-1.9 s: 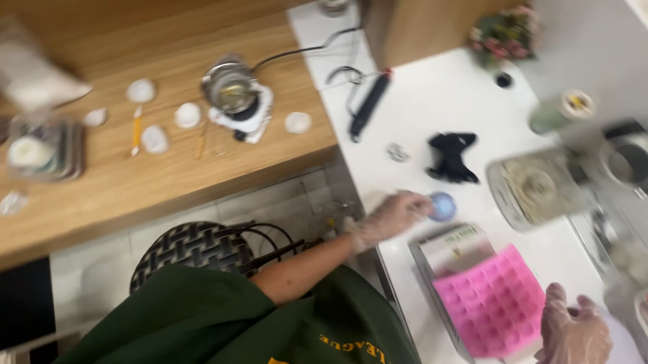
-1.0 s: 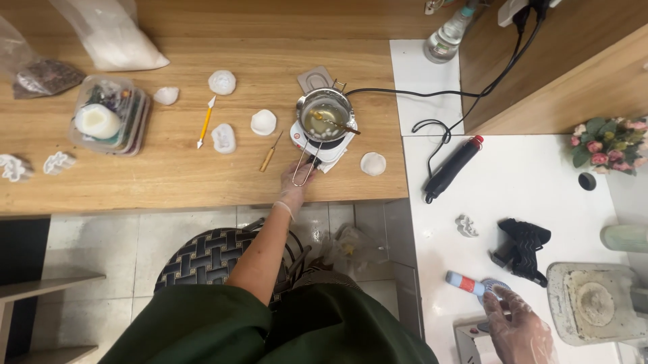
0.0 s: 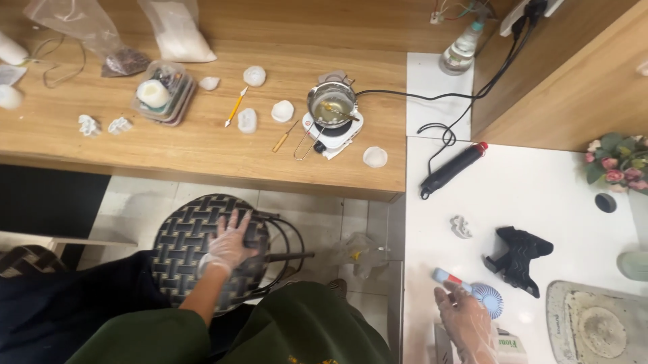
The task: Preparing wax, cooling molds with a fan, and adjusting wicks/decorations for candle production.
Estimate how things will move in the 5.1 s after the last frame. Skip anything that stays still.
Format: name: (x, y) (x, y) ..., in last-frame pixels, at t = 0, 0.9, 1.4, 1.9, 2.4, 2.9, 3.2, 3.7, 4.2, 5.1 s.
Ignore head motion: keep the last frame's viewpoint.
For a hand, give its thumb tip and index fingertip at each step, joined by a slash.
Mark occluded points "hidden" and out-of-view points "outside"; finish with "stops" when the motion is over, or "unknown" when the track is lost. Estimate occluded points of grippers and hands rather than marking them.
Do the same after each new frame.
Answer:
black woven round stool: (211, 253) (186, 244) (202, 212) (202, 212) (202, 212) (202, 212) (202, 212) hidden hidden hidden
round white silicone mold: (375, 157) (375, 157) (374, 168) (380, 163) (223, 147) (219, 139) (214, 143) stops
black heat gun with red tip: (453, 169) (453, 169) (453, 169) (453, 169) (462, 169) (511, 169) (505, 176) stops
white electric hot plate: (332, 123) (332, 123) (332, 123) (332, 123) (332, 123) (332, 123) (332, 123) (335, 130) (349, 139) (414, 186)
steel melting pot with wire handle: (332, 104) (332, 104) (332, 104) (332, 104) (332, 104) (332, 104) (332, 104) (339, 113) (353, 123) (423, 174)
long thin gold spoon: (342, 113) (342, 113) (342, 113) (342, 113) (342, 113) (342, 113) (342, 113) (350, 120) (364, 131) (435, 185)
left hand: (258, 254)/(250, 211) (235, 222)/(226, 214) (324, 149)/(329, 151) (362, 160)/(364, 145) (227, 136)/(218, 137) (222, 138)/(211, 126) (291, 110)/(301, 104) (313, 127)/(320, 127) (322, 134)/(331, 135) (387, 173)/(395, 175)
right hand: (438, 289)/(447, 284) (363, 180)/(386, 154) (364, 171)/(384, 166) (364, 167)/(390, 158) (425, 188)/(472, 177) (457, 173)/(488, 174) (355, 150)/(356, 148) (346, 153)/(349, 150) (361, 161)/(362, 158) (428, 206)/(429, 204)

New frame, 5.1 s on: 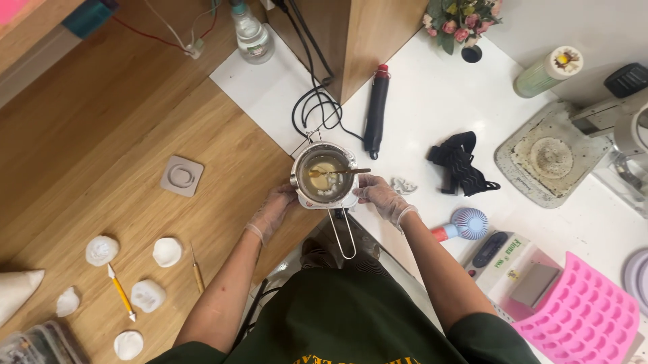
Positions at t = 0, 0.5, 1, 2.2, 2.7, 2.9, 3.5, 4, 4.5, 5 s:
black heat gun with red tip: (376, 111) (376, 111) (416, 75) (425, 75) stops
white electric hot plate: (327, 185) (340, 176) (338, 177) (348, 174) (337, 169) (341, 166) (339, 174) (344, 174) (373, 168) (391, 163)
steel melting pot with wire handle: (324, 174) (339, 165) (336, 167) (338, 163) (331, 156) (336, 154) (337, 163) (342, 165) (376, 158) (392, 156)
long thin gold spoon: (341, 172) (355, 160) (352, 162) (352, 159) (346, 151) (351, 150) (354, 159) (359, 162) (392, 158) (409, 159)
small grey-white shaped cutter: (403, 185) (403, 185) (403, 185) (403, 185) (403, 185) (403, 185) (430, 151) (445, 159) stops
left hand: (296, 193)/(303, 186) (309, 191)/(318, 179) (311, 204)/(310, 190) (311, 206)/(312, 200) (308, 191)/(309, 179) (313, 183)/(316, 171) (309, 180)/(312, 173) (315, 176)/(318, 166) (345, 163)/(346, 154) (345, 162)/(338, 155)
right hand: (353, 189)/(351, 184) (382, 145)/(380, 144) (413, 102)/(432, 83) unknown

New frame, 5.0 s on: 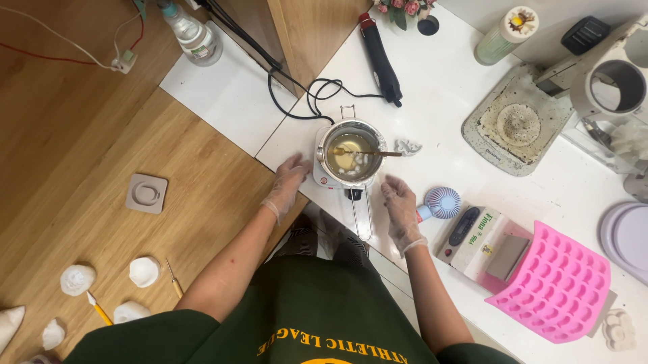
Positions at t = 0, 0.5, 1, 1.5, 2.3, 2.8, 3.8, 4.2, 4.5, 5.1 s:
steel melting pot with wire handle: (351, 153) (351, 153) (358, 153) (357, 158) (535, 213) (578, 238) (559, 233) (555, 231) (547, 222) (549, 225)
long thin gold spoon: (370, 153) (370, 153) (372, 159) (372, 168) (575, 239) (606, 257) (605, 266) (602, 269) (610, 287) (619, 291)
left hand: (307, 164)/(301, 156) (361, 221)/(367, 229) (344, 217)/(347, 222) (341, 191)/(346, 214) (498, 242)/(476, 282) (566, 286)/(532, 316) (552, 277)/(518, 304) (550, 276)/(514, 302) (544, 270)/(512, 299) (542, 273)/(511, 300)
right hand: (383, 187)/(386, 178) (357, 198)/(348, 203) (352, 199)/(363, 202) (384, 187)/(396, 178) (647, 287)/(638, 268) outside outside outside outside outside

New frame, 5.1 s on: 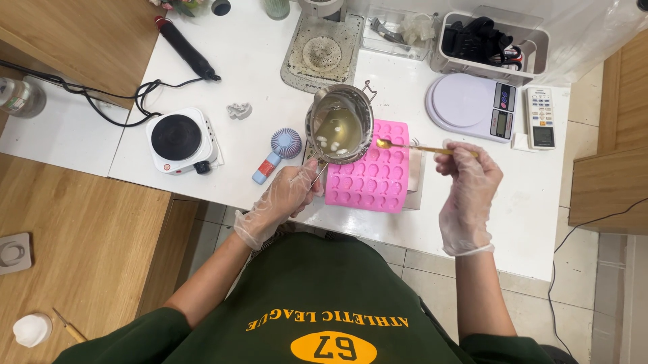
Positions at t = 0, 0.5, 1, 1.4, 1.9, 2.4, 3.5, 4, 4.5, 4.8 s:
long thin gold spoon: (416, 148) (385, 140) (410, 158) (414, 148) (395, 142) (411, 157) (409, 148) (413, 151) (375, 133) (371, 139)
left hand: (312, 159)/(314, 194) (315, 162)/(313, 197) (313, 157)/(314, 193) (316, 161)/(315, 196) (320, 164)/(316, 199) (317, 163)/(314, 197) (309, 161)/(313, 196) (311, 162)/(313, 196) (308, 163)/(310, 198) (301, 160)/(300, 196)
right hand: (453, 148)/(445, 144) (416, 135)/(408, 134) (441, 158)/(434, 155) (452, 151)/(444, 147) (429, 138)/(420, 138) (438, 161)/(431, 157) (445, 148)/(436, 146) (446, 153)/(438, 149) (399, 127)/(391, 125) (406, 137)/(397, 136)

